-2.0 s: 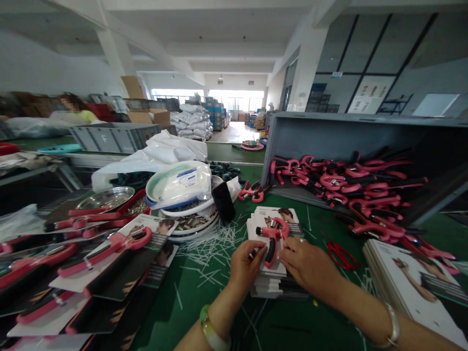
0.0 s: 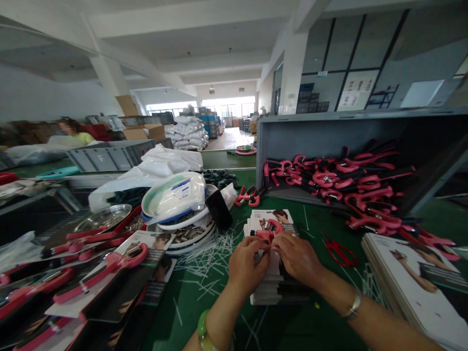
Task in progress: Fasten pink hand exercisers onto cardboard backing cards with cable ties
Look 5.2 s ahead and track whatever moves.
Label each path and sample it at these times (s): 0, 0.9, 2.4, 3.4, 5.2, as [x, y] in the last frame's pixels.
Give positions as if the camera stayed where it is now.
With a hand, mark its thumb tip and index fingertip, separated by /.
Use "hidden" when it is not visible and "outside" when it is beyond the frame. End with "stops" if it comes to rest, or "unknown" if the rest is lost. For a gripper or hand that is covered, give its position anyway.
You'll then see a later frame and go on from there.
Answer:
pink and black hand exerciser: [268, 235] [281, 237] [282, 238] [283, 238] [250, 243]
printed cardboard backing card: [273, 251] [284, 248] [286, 254] [287, 254] [251, 254]
red scissors: [339, 251] [339, 251] [313, 262] [315, 260] [344, 239]
left hand: [267, 253]/[271, 249] [266, 251]/[269, 248] [277, 241]/[273, 249] [277, 244]/[275, 250] [220, 254]/[222, 247]
right hand: [274, 244]/[273, 249] [274, 263]/[266, 266] [312, 275]/[305, 258] [301, 246]/[297, 258] [330, 235]/[331, 236]

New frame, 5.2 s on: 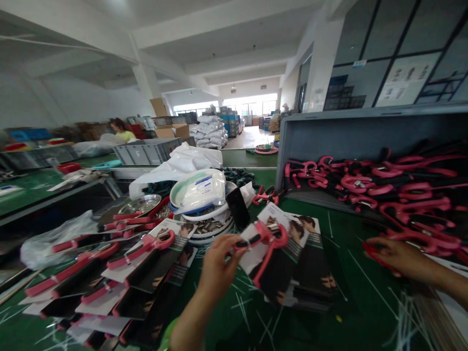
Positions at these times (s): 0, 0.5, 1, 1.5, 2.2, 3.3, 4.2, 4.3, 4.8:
pink and black hand exerciser: [269, 242] [140, 236] stops
printed cardboard backing card: [271, 253] [144, 247] stops
red scissors: [379, 253] [380, 262] [387, 264] stops
printed cardboard backing card: [311, 255] [311, 255] [303, 251] [305, 262] [308, 273] [317, 273] [312, 279] [300, 266] [273, 257]
white cable tie: hidden hidden hidden [351, 262] [318, 270] [307, 261] [290, 255] [288, 255] [279, 252]
right hand: [360, 246]/[362, 247] [385, 262]/[378, 262] [375, 304]/[374, 295] [345, 263]/[350, 269] [347, 298]/[350, 307] [326, 279]/[318, 277] [305, 239]/[293, 247] [300, 239]/[293, 245] [288, 262]/[279, 263]

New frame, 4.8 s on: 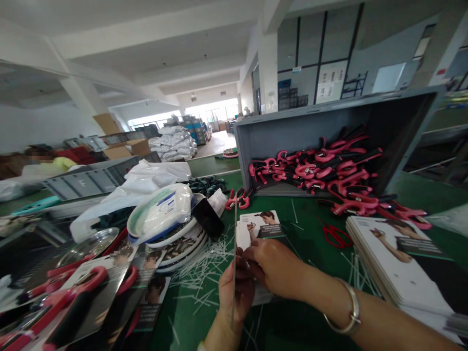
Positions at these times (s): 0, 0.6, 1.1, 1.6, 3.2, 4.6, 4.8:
printed cardboard backing card: [235, 263] [231, 252] [244, 252] [261, 243] [266, 246] [263, 249] [263, 249]
white cable tie: [242, 255] [236, 242] hidden hidden hidden hidden hidden
left hand: [237, 258]/[241, 251] [235, 251]/[235, 244] [241, 249]/[245, 248] [250, 247]/[249, 240] [251, 260]/[242, 243] [254, 267]/[248, 254] [297, 279]/[294, 274]
right hand: [250, 263]/[245, 266] [249, 247]/[235, 245] [249, 239]/[242, 242] [266, 220]/[261, 215] [310, 270]/[302, 268] unknown

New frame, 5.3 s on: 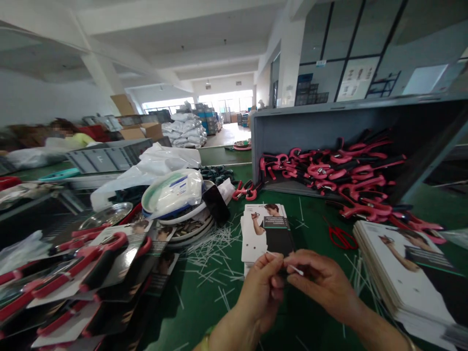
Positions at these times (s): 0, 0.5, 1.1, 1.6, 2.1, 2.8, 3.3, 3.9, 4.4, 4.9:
printed cardboard backing card: [268, 237] [268, 237] [269, 240] [272, 229] [277, 234] [286, 232] [303, 230] [292, 236] [275, 239] [268, 238]
white cable tie: hidden hidden [267, 208] [280, 207] [289, 212] [296, 220] [295, 219] [294, 219] hidden hidden
white cable tie: [291, 267] [283, 241] [279, 241] [284, 249] [278, 246] [266, 246] [295, 239] [281, 234] [255, 244] [257, 247]
left hand: [282, 256]/[276, 261] [247, 252]/[237, 248] [256, 251]/[244, 258] [258, 245]/[258, 247] [263, 238]/[260, 246] [277, 238]/[275, 241] [303, 230]/[297, 238] [286, 226]/[280, 229] [262, 244]/[262, 245] [251, 252]/[248, 240]
right hand: [291, 274]/[283, 260] [293, 239]/[287, 238] [286, 238]/[282, 239] [280, 247]/[276, 253] [285, 245]/[281, 246] [293, 260]/[288, 244] [320, 245]/[314, 237] [303, 259]/[296, 245] [278, 267]/[269, 257] [278, 249]/[276, 238]

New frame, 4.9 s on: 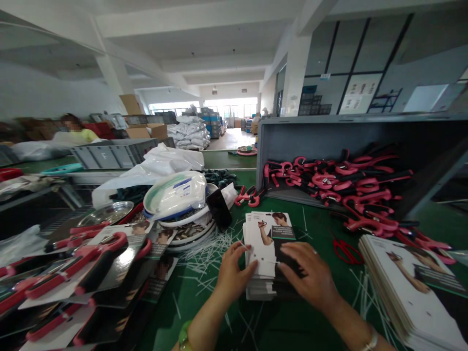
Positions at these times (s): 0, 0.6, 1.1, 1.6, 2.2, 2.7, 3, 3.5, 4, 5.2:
pink and black hand exerciser: hidden hidden [364, 211] [330, 232] [272, 221] [275, 217] [267, 237] [265, 235] [268, 238] [269, 238]
left hand: [254, 261]/[251, 248] [254, 263]/[244, 241] [253, 265]/[246, 244] [269, 259]/[255, 224] [269, 228]/[270, 237] [249, 254]/[237, 235] [252, 264]/[248, 241] [260, 224]/[258, 216] [269, 229]/[273, 229] [271, 233]/[273, 236]
right hand: [283, 260]/[281, 248] [344, 236]/[343, 239] [342, 215]/[343, 223] [316, 211]/[321, 215] [285, 259]/[279, 226] [286, 217]/[279, 214] [282, 251]/[276, 238] [275, 249]/[272, 245] [271, 233]/[272, 240] [270, 237]/[270, 240]

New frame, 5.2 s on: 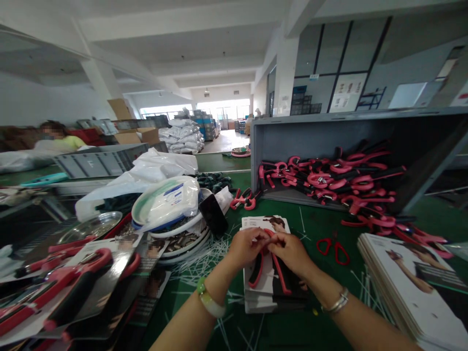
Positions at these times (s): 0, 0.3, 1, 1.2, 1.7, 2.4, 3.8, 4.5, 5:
pink and black hand exerciser: [266, 245] [269, 248] [265, 248] [265, 248] [265, 249] [263, 249] [264, 248] [268, 250] [274, 251]
white cable tie: hidden hidden hidden hidden [256, 272] [260, 264] [261, 265] [272, 264] [263, 270]
left hand: [268, 240]/[271, 242] [267, 238]/[273, 239] [264, 252]/[261, 241] [258, 253]/[252, 240] [244, 268]/[244, 267] [248, 267]/[257, 261] [259, 267]/[265, 264] [264, 267]/[268, 272] [258, 274]/[257, 268]
right hand: [267, 243]/[268, 247] [269, 244]/[264, 242] [271, 256]/[269, 262] [272, 265]/[270, 265] [286, 283]/[281, 282] [268, 264]/[266, 265] [263, 267]/[256, 254] [280, 258]/[278, 264] [273, 280]/[272, 288]

